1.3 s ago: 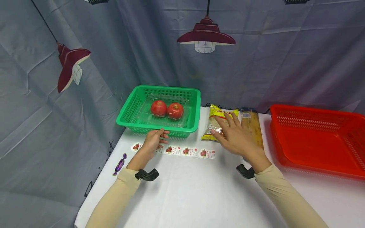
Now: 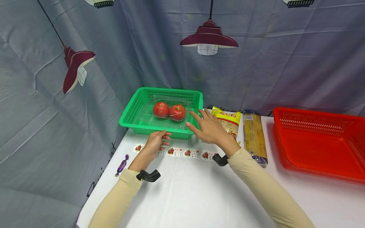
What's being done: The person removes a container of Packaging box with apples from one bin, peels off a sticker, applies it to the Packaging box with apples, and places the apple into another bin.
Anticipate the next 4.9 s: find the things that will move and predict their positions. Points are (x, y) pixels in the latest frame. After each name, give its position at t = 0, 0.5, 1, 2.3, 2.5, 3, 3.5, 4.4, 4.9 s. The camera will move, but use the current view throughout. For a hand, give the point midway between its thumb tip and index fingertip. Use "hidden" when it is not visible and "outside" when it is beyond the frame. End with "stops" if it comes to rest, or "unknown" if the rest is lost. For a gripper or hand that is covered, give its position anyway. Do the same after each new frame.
clear plastic box with two apples: (169, 112) (169, 112) (169, 112) (169, 112) (169, 112) (166, 111) (166, 111) (165, 111) (162, 108)
right hand: (191, 118) (184, 116) (179, 113) (176, 108) (177, 106) (182, 106) (181, 108) (183, 106) (182, 104)

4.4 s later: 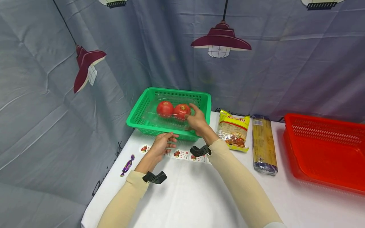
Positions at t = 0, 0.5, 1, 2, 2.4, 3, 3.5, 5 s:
clear plastic box with two apples: (172, 112) (170, 110) (172, 108) (200, 121) (211, 133) (225, 154) (226, 169) (225, 182)
right hand: (191, 109) (191, 106) (196, 105) (233, 122) (246, 135) (263, 159) (263, 173) (257, 188)

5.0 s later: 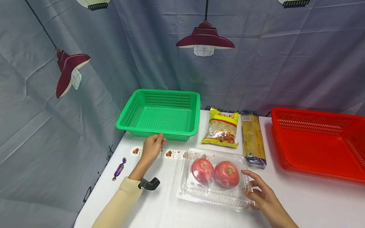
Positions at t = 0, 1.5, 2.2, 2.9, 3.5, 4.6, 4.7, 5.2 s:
strip of fruit stickers: (173, 154) (176, 153) (179, 155) (175, 157) (176, 160) (181, 158) (185, 161) (193, 172)
single fruit label sticker: (137, 151) hidden hidden hidden hidden (178, 151) (183, 154) (195, 166)
left hand: (166, 137) (156, 149) (164, 149) (161, 148) (160, 137) (183, 147) (185, 147) (198, 153)
right hand: (246, 182) (246, 183) (246, 183) (246, 183) (246, 183) (246, 179) (242, 175) (225, 167)

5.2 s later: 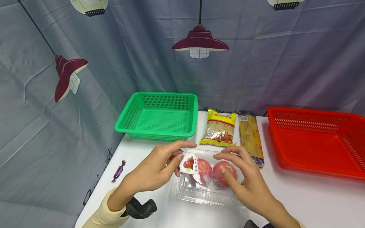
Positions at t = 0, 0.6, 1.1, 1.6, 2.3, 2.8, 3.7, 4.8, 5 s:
strip of fruit stickers: (189, 171) (194, 177) (192, 176) (191, 173) (170, 158) (167, 151) (166, 152) (178, 151) (178, 151)
single fruit label sticker: (189, 165) (198, 176) (197, 176) (199, 168) (208, 167) (214, 167) (228, 166) (224, 171) (224, 172)
left hand: (194, 152) (204, 162) (203, 162) (201, 159) (171, 140) (144, 135) (141, 145) (157, 147) (157, 148)
right hand: (220, 166) (205, 172) (204, 172) (209, 173) (221, 167) (228, 169) (239, 162) (229, 170) (229, 171)

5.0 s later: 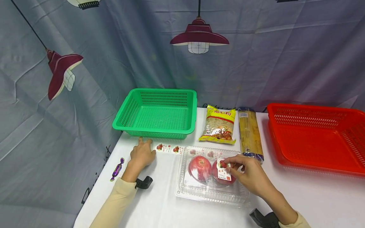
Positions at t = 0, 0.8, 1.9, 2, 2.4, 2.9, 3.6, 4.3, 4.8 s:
left hand: (156, 145) (170, 151) (187, 157) (188, 159) (188, 160) (190, 159) (193, 169) stops
right hand: (229, 169) (228, 170) (223, 176) (223, 177) (225, 187) (235, 186) (233, 174) (228, 169) (222, 170)

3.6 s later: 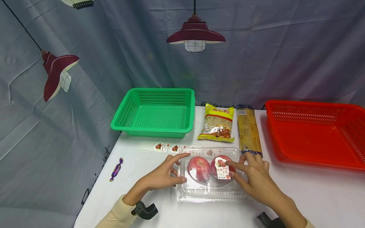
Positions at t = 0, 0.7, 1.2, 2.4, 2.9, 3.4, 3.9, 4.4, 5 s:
clear plastic box with two apples: (211, 174) (211, 171) (211, 171) (211, 173) (213, 168) (223, 161) (239, 152) (254, 137) (287, 125)
single fruit label sticker: (222, 168) (222, 166) (222, 166) (221, 166) (222, 161) (233, 153) (248, 143) (263, 127) (297, 115)
left hand: (192, 167) (191, 166) (193, 167) (190, 167) (190, 163) (196, 155) (208, 144) (224, 129) (254, 117)
right hand: (231, 172) (226, 167) (221, 168) (303, 164) (308, 164) stops

